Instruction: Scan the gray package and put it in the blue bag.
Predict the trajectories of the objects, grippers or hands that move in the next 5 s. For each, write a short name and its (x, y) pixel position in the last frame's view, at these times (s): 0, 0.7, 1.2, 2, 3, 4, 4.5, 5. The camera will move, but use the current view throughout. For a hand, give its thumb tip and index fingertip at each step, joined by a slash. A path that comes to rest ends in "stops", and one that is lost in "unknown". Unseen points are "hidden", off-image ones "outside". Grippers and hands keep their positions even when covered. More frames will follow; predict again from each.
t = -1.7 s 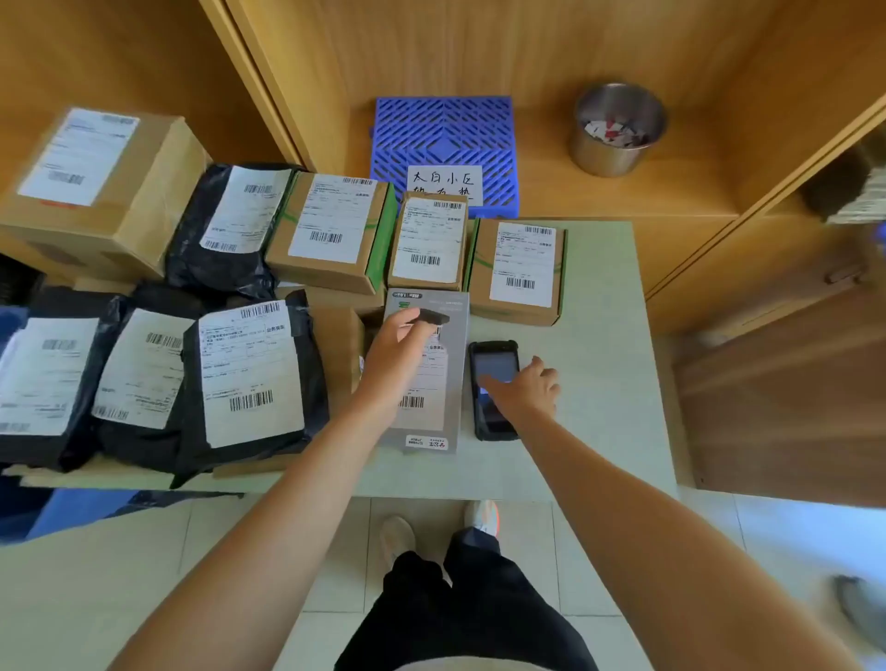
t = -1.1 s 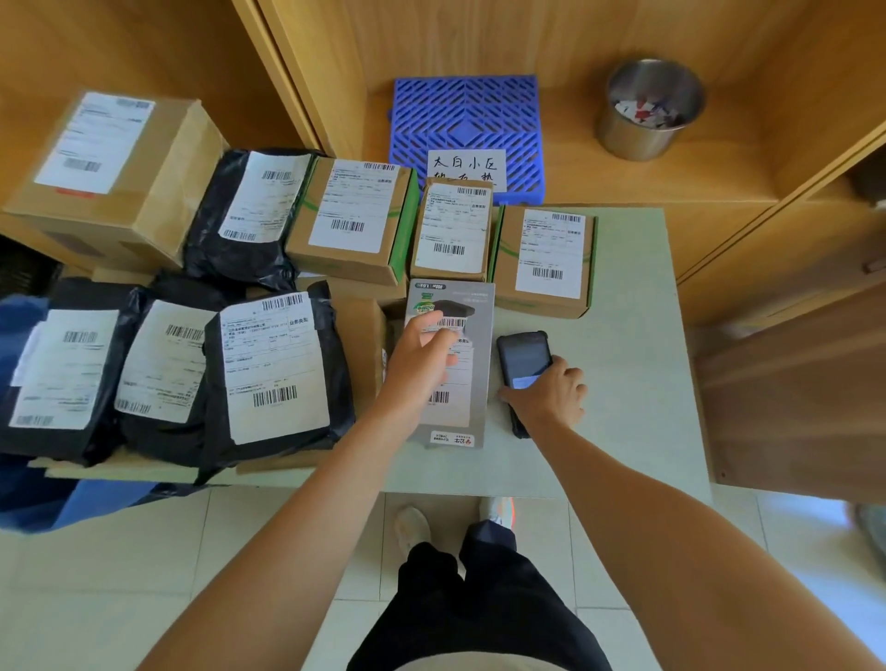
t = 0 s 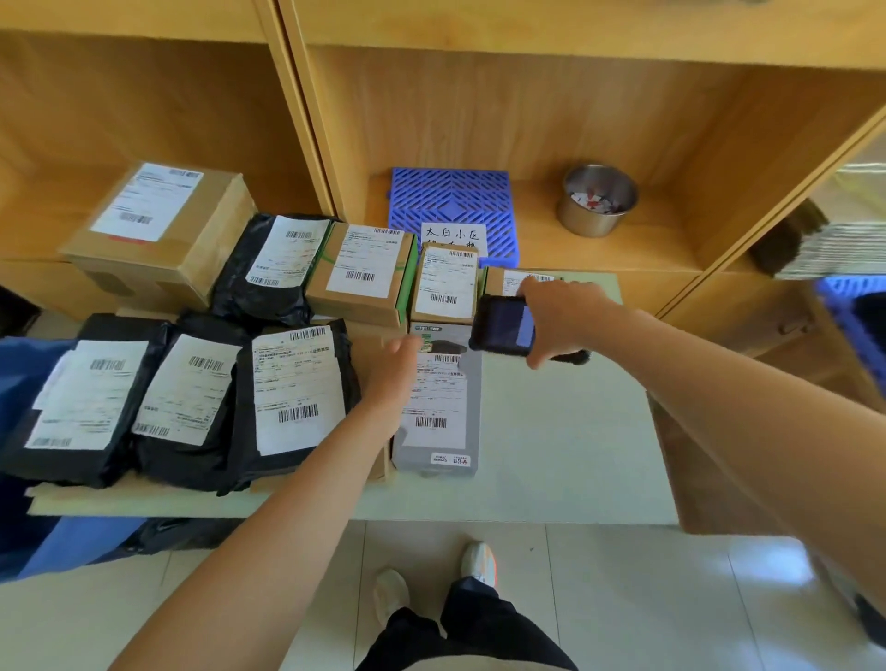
black handheld scanner: (523, 329) (522, 355) (544, 347) (511, 399) (494, 373) (153, 322) outside outside
gray box package: (440, 398) (440, 398) (440, 398) (440, 398) (453, 398) (108, 353) outside outside
left hand: (419, 339)/(431, 354) (416, 365)/(423, 391) (421, 369)/(437, 390) (404, 359)/(427, 379) (423, 364)/(433, 393) outside/(26, 337) outside outside
right hand: (527, 363)/(532, 306) (526, 376)/(523, 329) (547, 367)/(548, 322) (527, 416)/(517, 369) (475, 383)/(495, 365) (102, 336)/(186, 301) outside outside

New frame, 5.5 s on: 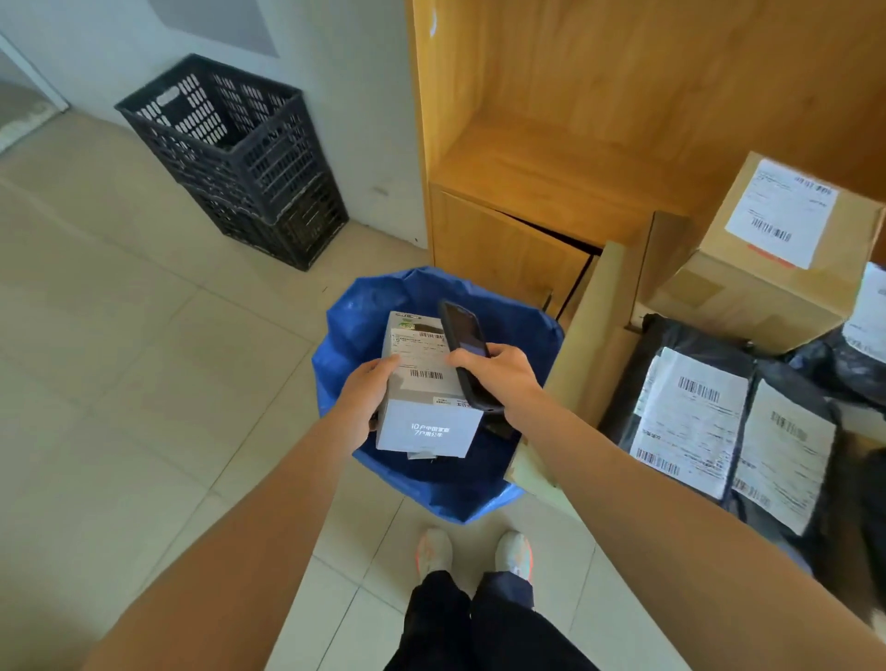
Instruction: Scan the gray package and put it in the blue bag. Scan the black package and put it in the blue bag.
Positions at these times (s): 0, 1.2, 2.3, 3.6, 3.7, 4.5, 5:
black handheld scanner: (471, 356) (775, 413) outside outside (863, 508) (744, 433) (667, 367)
gray box package: (429, 385) (438, 445) stops
black plastic mailer package: (684, 415) (684, 415) (684, 415) (684, 415) (684, 415) (679, 429) (609, 375)
left hand: (398, 358)/(405, 370) (637, 338)/(621, 324) (676, 399)/(644, 381) (657, 383)/(626, 370) (657, 386)/(627, 374) (667, 413)/(659, 407) (574, 355)/(579, 349)
right hand: (447, 357)/(460, 358) (746, 445)/(804, 394) outside outside (852, 564)/outside (720, 433)/(737, 424) (636, 375)/(660, 364)

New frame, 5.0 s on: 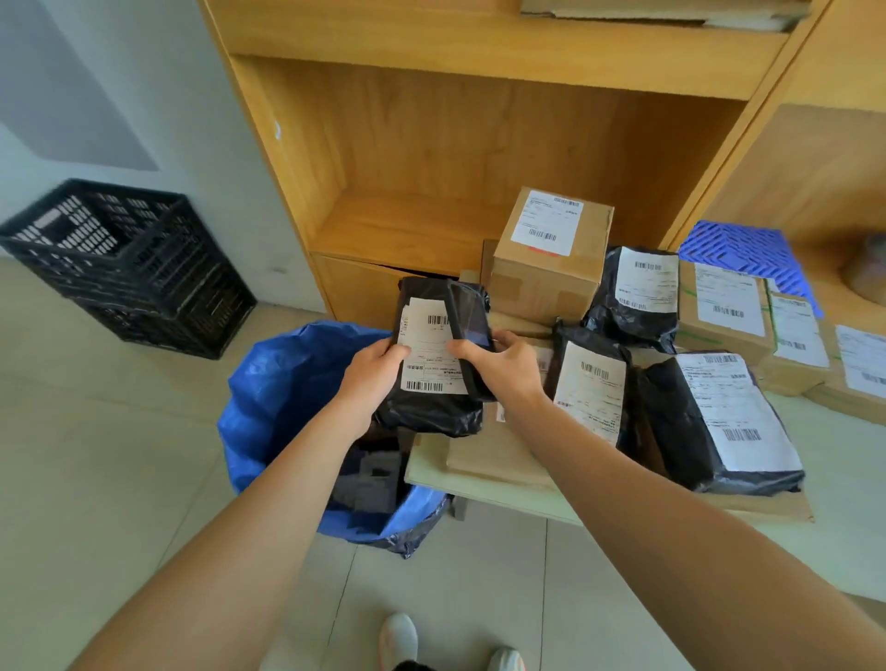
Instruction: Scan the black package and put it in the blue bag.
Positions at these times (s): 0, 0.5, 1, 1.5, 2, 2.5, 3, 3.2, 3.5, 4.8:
black handheld scanner: (472, 338) (342, 344) (359, 386) (382, 371) (496, 361) (641, 390) (717, 409) (739, 409) (746, 406) (622, 373)
black plastic mailer package: (436, 354) (307, 361) (308, 428) (308, 428) hidden hidden hidden hidden hidden hidden
left hand: (405, 344)/(413, 341) (281, 356)/(295, 356) (273, 392)/(278, 399) (288, 356)/(289, 351) (420, 330)/(420, 328) (532, 349)/(544, 360) (573, 350)/(573, 358) (578, 346)/(577, 355) (584, 345)/(570, 348) (557, 362)/(569, 368)
right hand: (449, 347)/(472, 338) (319, 352)/(345, 343) (331, 395)/(363, 388) (359, 377)/(386, 369) (475, 366)/(506, 351) (618, 404)/(659, 360) (720, 451)/(745, 408) (737, 454)/(761, 408) (740, 446)/(773, 405) (597, 371)/(629, 378)

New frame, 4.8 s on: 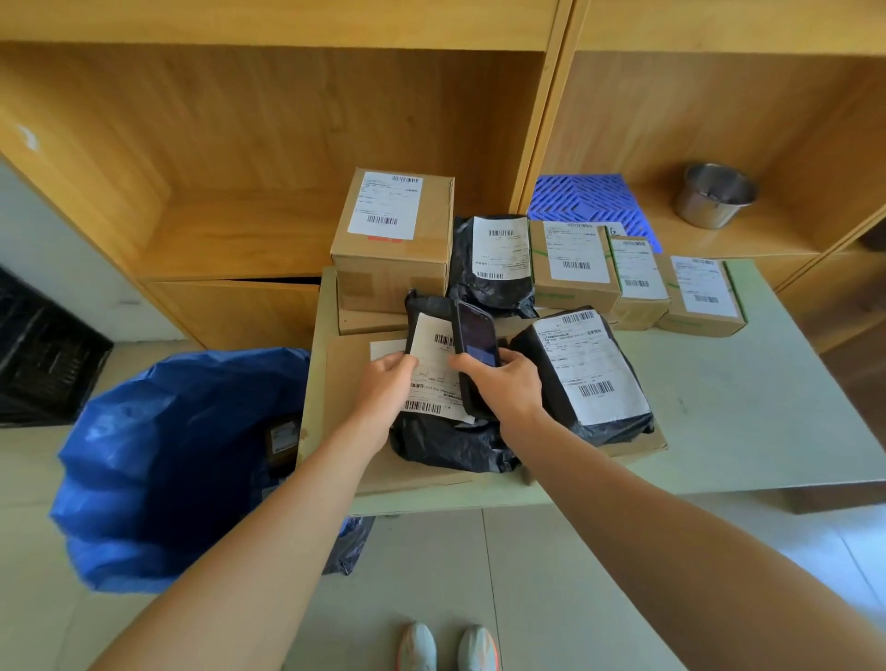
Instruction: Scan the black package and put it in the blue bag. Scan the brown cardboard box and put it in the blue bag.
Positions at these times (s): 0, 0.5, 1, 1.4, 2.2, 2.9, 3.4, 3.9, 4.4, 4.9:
black handheld scanner: (478, 356) (309, 364) (201, 409) (222, 423) (413, 359) (510, 367) (504, 355) (471, 363) (477, 376) (354, 375)
black plastic mailer package: (446, 383) (288, 398) (167, 465) (162, 539) hidden hidden hidden hidden hidden hidden
flat brown cardboard box: (388, 422) (388, 422) (388, 422) (388, 422) (388, 422) (388, 422) (388, 422) (404, 409) (403, 409) (288, 414)
left hand: (413, 359)/(422, 363) (224, 382)/(241, 387) (76, 440)/(102, 435) (59, 448)/(82, 445) (302, 336)/(312, 338) (364, 371)/(366, 367) (366, 361)/(369, 360) (340, 390)/(349, 386) (347, 403)/(346, 404) (177, 434)/(174, 443)
right hand: (454, 359)/(485, 359) (272, 371)/(303, 366) (160, 431)/(210, 411) (188, 446)/(237, 410) (396, 393)/(430, 342) (519, 401)/(530, 354) (505, 386)/(526, 341) (442, 367)/(485, 351) (452, 380)/(476, 370) (326, 389)/(356, 372)

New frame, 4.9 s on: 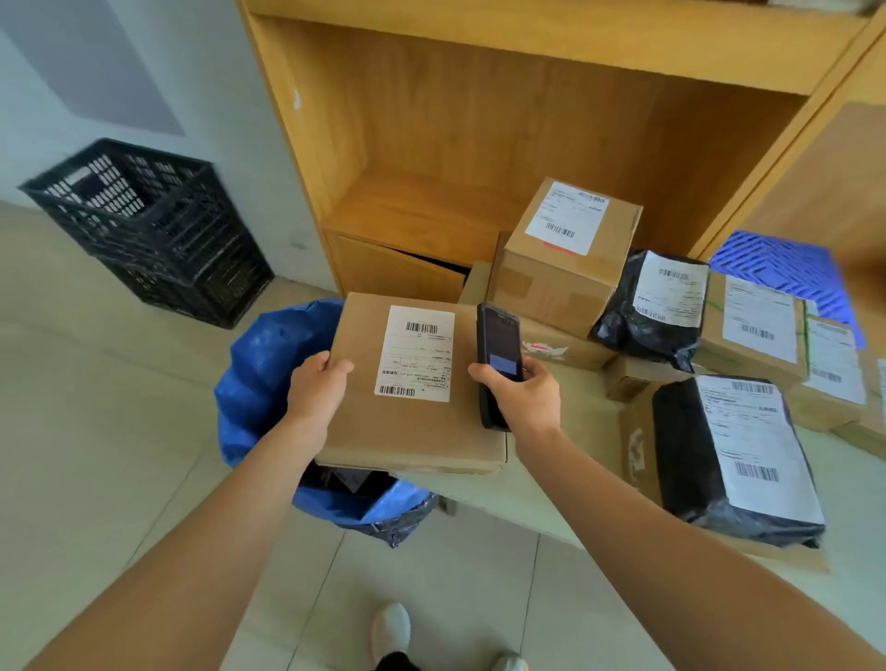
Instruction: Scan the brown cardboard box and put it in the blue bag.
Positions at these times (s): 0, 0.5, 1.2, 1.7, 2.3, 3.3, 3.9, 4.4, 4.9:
black handheld scanner: (500, 365) (384, 359) (379, 360) (500, 350) (792, 426) outside (858, 442) (800, 421) (531, 337)
flat brown cardboard box: (414, 380) (340, 389) (358, 447) stops
large black plastic mailer package: (741, 457) (741, 457) (741, 457) (741, 457) (741, 457) (741, 457) (704, 451) (670, 419) (478, 355)
left hand: (344, 362)/(343, 368) (250, 360)/(257, 371) (262, 330)/(253, 320) (417, 306)/(423, 310) (660, 368)/(642, 372) (722, 390)/(695, 390) (715, 423)/(733, 434) (718, 408)/(727, 414) (449, 333)/(460, 345)
right hand: (473, 368)/(500, 363) (352, 358)/(394, 352) (354, 375)/(387, 348) (480, 376)/(516, 335) (777, 460)/(790, 400) outside (832, 438)/(840, 436) (776, 419)/(781, 419) (503, 338)/(521, 334)

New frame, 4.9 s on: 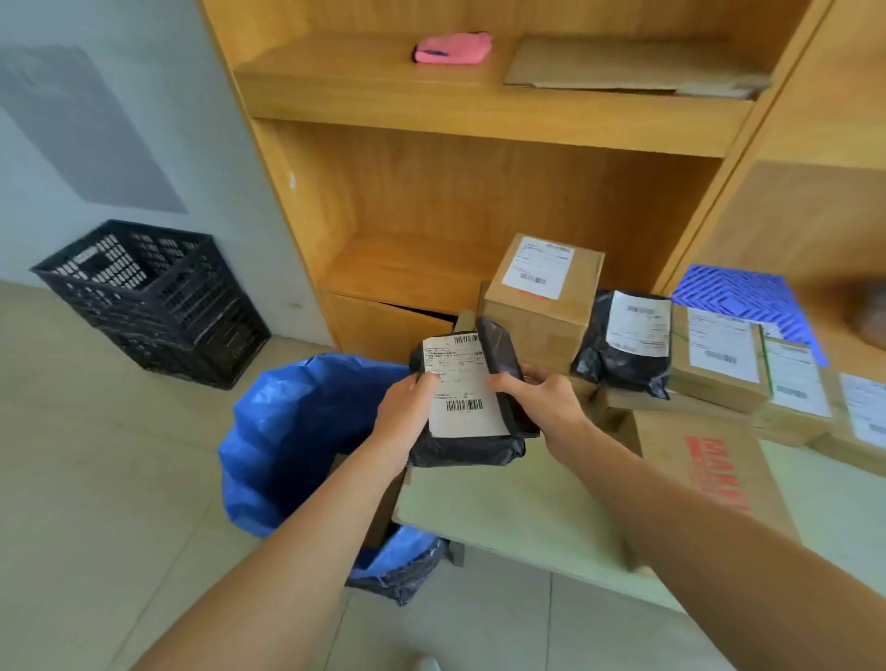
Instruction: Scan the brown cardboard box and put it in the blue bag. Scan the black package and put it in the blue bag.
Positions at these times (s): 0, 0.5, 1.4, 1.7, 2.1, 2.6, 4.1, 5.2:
black handheld scanner: (507, 375) (351, 387) (486, 398) (614, 423) (802, 477) (804, 489) (750, 488) (809, 527)
large black plastic mailer package: (465, 396) (347, 419) (351, 498) stops
brown cardboard box with red lettering: (706, 477) (706, 477) (706, 477) (706, 477) (706, 477) (706, 477) (669, 480) (697, 499)
left hand: (434, 377)/(444, 387) (287, 396)/(301, 405) (383, 380)/(385, 386) (507, 393)/(503, 405) (654, 437)/(629, 439) (667, 462)/(645, 463) (668, 472)/(645, 462) (595, 458)/(578, 450)
right hand: (482, 378)/(499, 373) (329, 395)/(349, 390) (469, 419)/(498, 375) (600, 447)/(629, 394) (792, 508)/(810, 448) (785, 493)/(798, 475) (734, 478)/(733, 477) (836, 574)/(800, 497)

